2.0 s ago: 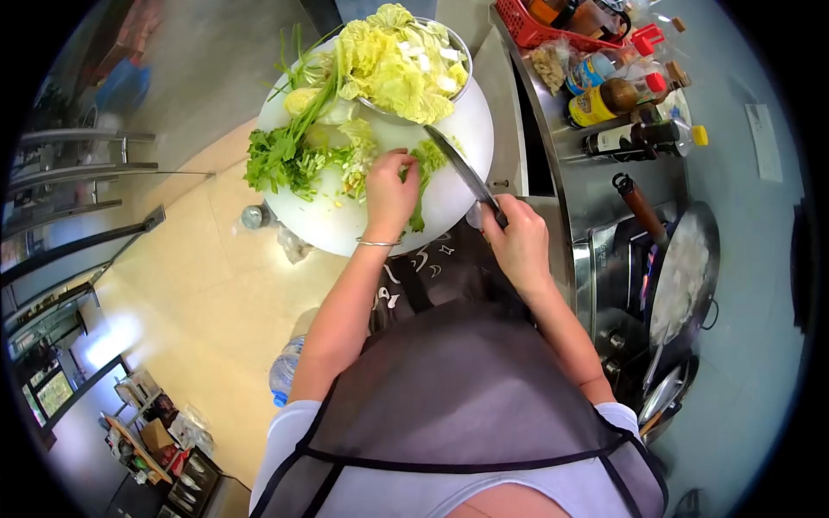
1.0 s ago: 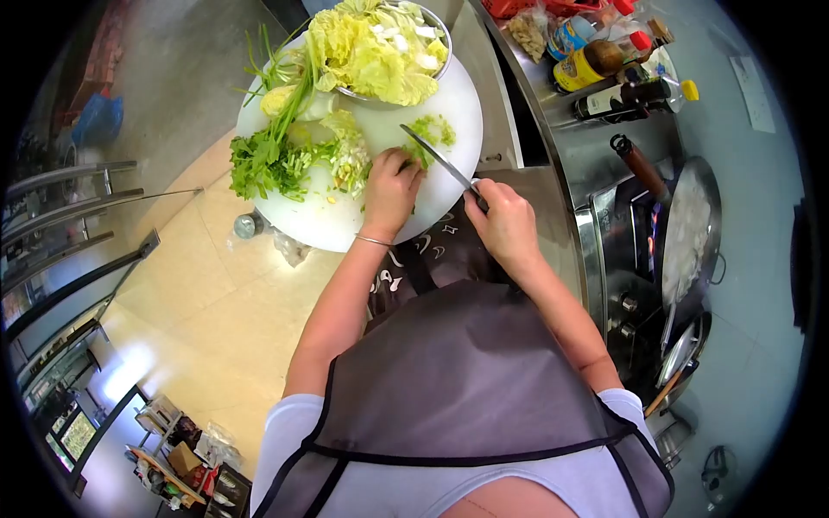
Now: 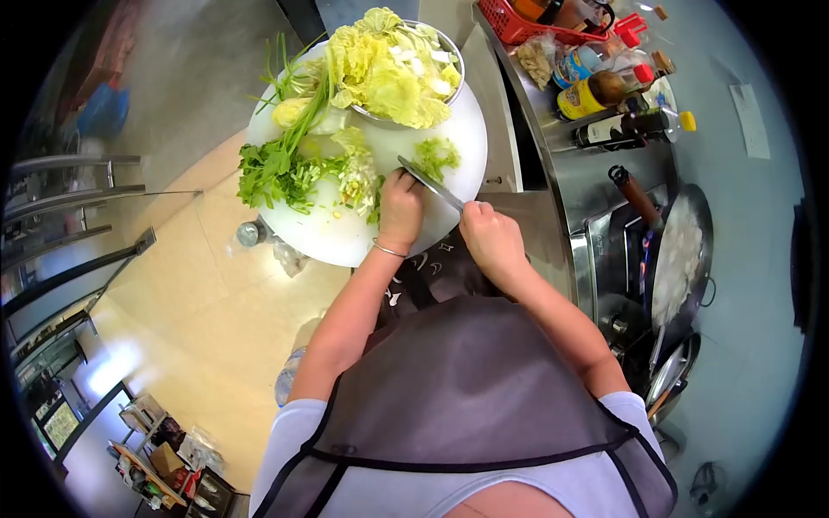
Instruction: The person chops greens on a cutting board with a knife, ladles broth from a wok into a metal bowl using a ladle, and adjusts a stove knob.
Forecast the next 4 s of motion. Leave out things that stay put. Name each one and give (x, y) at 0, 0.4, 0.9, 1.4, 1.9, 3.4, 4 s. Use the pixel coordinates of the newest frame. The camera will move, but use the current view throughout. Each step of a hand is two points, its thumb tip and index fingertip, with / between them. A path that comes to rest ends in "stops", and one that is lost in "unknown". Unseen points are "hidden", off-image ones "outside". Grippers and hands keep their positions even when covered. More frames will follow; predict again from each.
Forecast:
cleaver with dark handle: (439, 189) (435, 176) (438, 175) (439, 176) (434, 180) (434, 185) (431, 173)
small bunch of leafy greens: (390, 189) (388, 191) (393, 186) (406, 182) (401, 184) hidden hidden
right hand: (469, 218)/(474, 220) (466, 209)/(469, 209) (469, 207)/(471, 206) (466, 206)/(471, 207) (462, 209)/(468, 209) (454, 217)/(457, 211) (446, 203)/(449, 202)

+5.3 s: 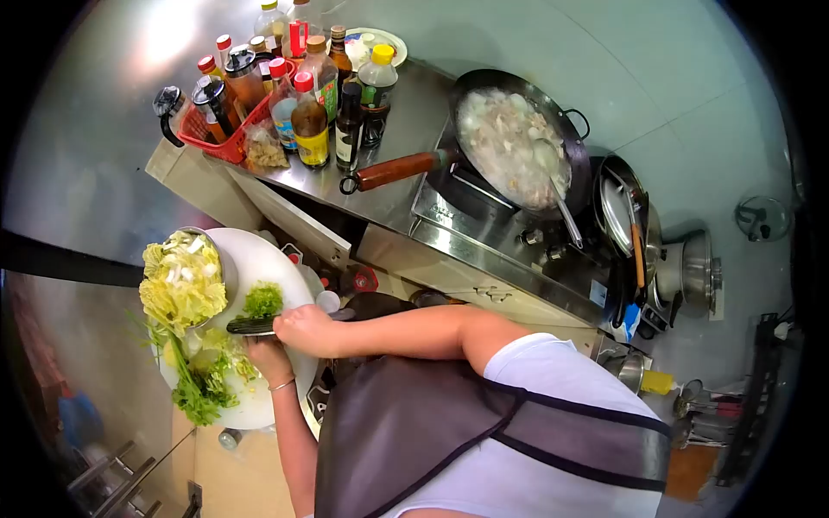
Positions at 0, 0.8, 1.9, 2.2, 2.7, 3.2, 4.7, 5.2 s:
cleaver with dark handle: (260, 325) (268, 325) (253, 328) (262, 334) (258, 325) (266, 339) (290, 379) (260, 381)
small bunch of leafy greens: hidden (261, 331) (260, 333) (260, 334) (259, 331) (259, 313) stops
left hand: (271, 329)/(264, 320) (273, 336)/(270, 331) (269, 340)/(262, 329) (271, 347)/(265, 338) (268, 345)/(264, 337) (271, 362)/(264, 355) (204, 387)/(200, 389) (270, 408)/(264, 404)
right hand: (289, 331)/(290, 327) (299, 325)/(298, 322) (284, 332)/(282, 329) (296, 335)/(295, 332) (290, 328)/(291, 327) (292, 338)/(298, 335) (311, 372)/(293, 369) (289, 393)/(269, 375)

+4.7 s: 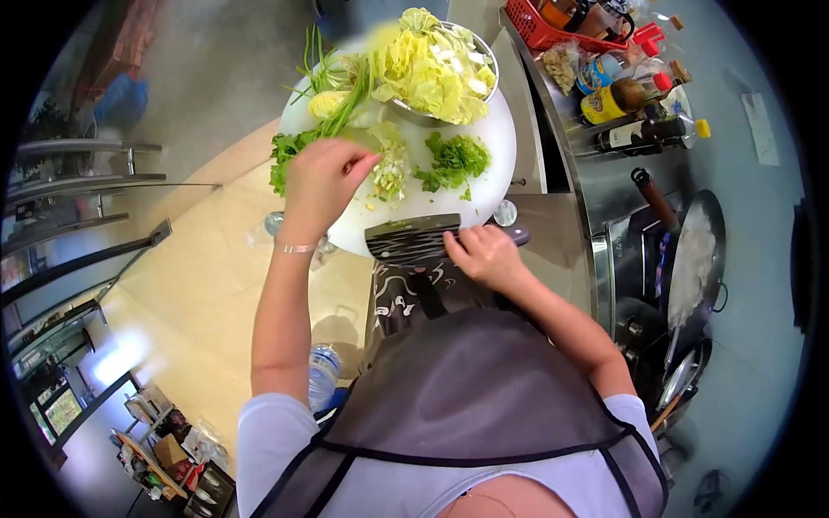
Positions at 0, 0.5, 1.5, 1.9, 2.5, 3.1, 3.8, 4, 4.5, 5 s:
cleaver with dark handle: (434, 237) (395, 210) (402, 217) stops
steel ladle: (675, 332) (675, 332) (707, 330) (680, 327) (680, 327) (670, 284) (682, 335) (682, 335) (697, 359) (676, 446)
left hand: (373, 162)/(364, 159) (374, 239)/(373, 231) (587, 325)/(592, 322) (562, 338)/(564, 327) (660, 334)/(662, 329) (683, 273)/(679, 267) (605, 435)/(608, 433) (604, 405)/(607, 400) (622, 357)/(624, 353) (648, 345)/(643, 339)
right hand: (464, 251)/(456, 235) (414, 246)/(419, 214) (721, 353)/(717, 352) (553, 447)/(550, 447) (526, 455)/(519, 458) (551, 473)/(551, 469) (631, 444)/(629, 447) (662, 400)/(664, 402) (675, 364)/(674, 369) (568, 465)/(573, 464)

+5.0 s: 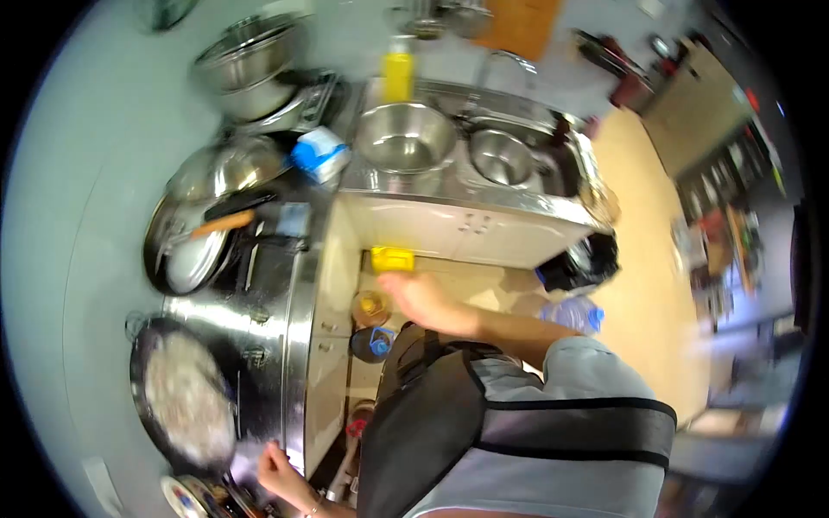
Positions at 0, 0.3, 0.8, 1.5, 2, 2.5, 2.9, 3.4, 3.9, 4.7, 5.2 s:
steel ladle: (225, 395) (225, 395) (225, 395) (225, 395) (187, 430) (176, 410) (160, 373) (147, 385) (119, 394) (157, 444) (187, 471)
dark red cloth: hidden (631, 82) (629, 78) (394, 209) (239, 424) (186, 433) (165, 357) (141, 369) (118, 394) (150, 450) (167, 494)
left hand: (274, 444)/(279, 443) (350, 393)/(338, 382) (454, 245)/(445, 219) (435, 244)/(360, 245) (240, 419)/(235, 419) (251, 403)/(237, 396) (285, 469)/(275, 467) (319, 497)/(311, 497) (416, 491)/(393, 489) (398, 493)/(366, 484) (385, 495)/(353, 484)
right hand: (391, 287)/(383, 280) (539, 190)/(537, 183) (626, 84)/(635, 89) (388, 165)/(361, 178) (251, 357)/(248, 364) (208, 366)/(205, 361) (148, 332)/(149, 322) (128, 360)/(129, 355) (124, 369)/(121, 373) (180, 399)/(170, 413) (232, 425)/(215, 435)

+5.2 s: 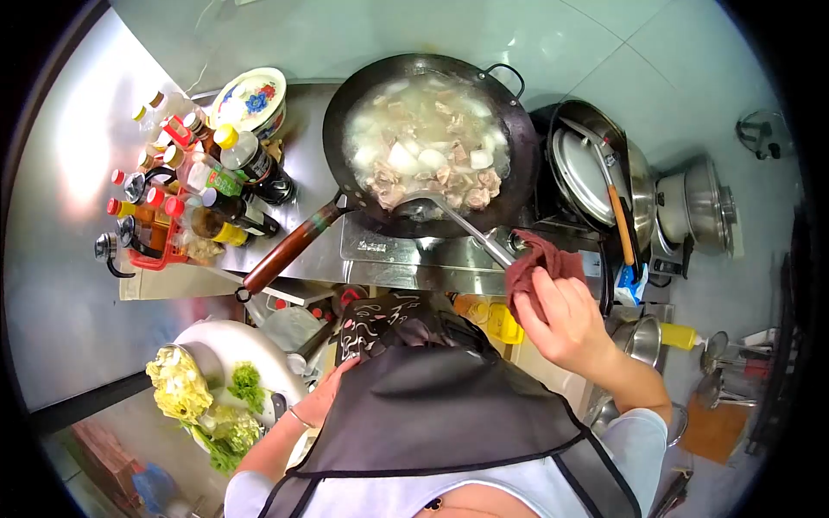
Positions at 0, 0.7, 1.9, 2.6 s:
steel ladle: (466, 225) (457, 140) (531, 150) (532, 151)
dark red cloth: (540, 269) (506, 165) (575, 205) (571, 205)
right hand: (536, 311)/(529, 290) (519, 189)/(508, 170) (580, 195)/(594, 182) (579, 185)/(593, 172)

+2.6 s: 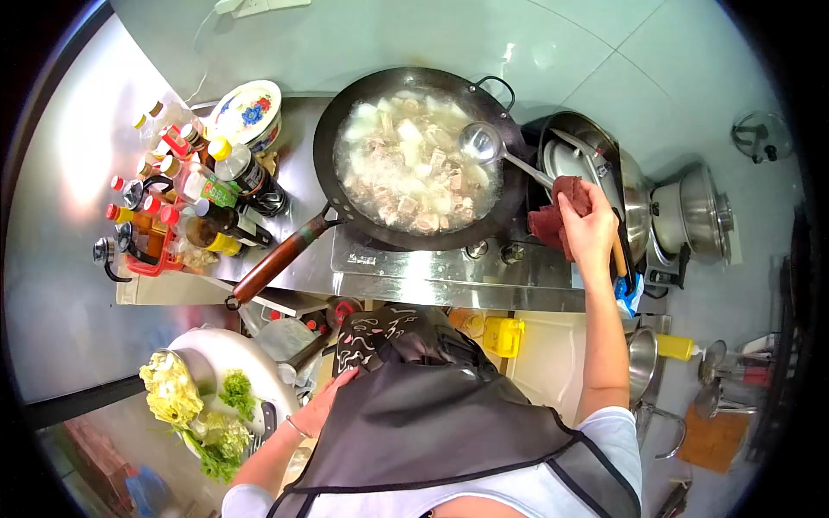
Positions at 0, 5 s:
steel ladle: (518, 163) (495, 126)
dark red cloth: (558, 216) (504, 156)
right hand: (565, 196)/(580, 183) (497, 164)/(514, 146)

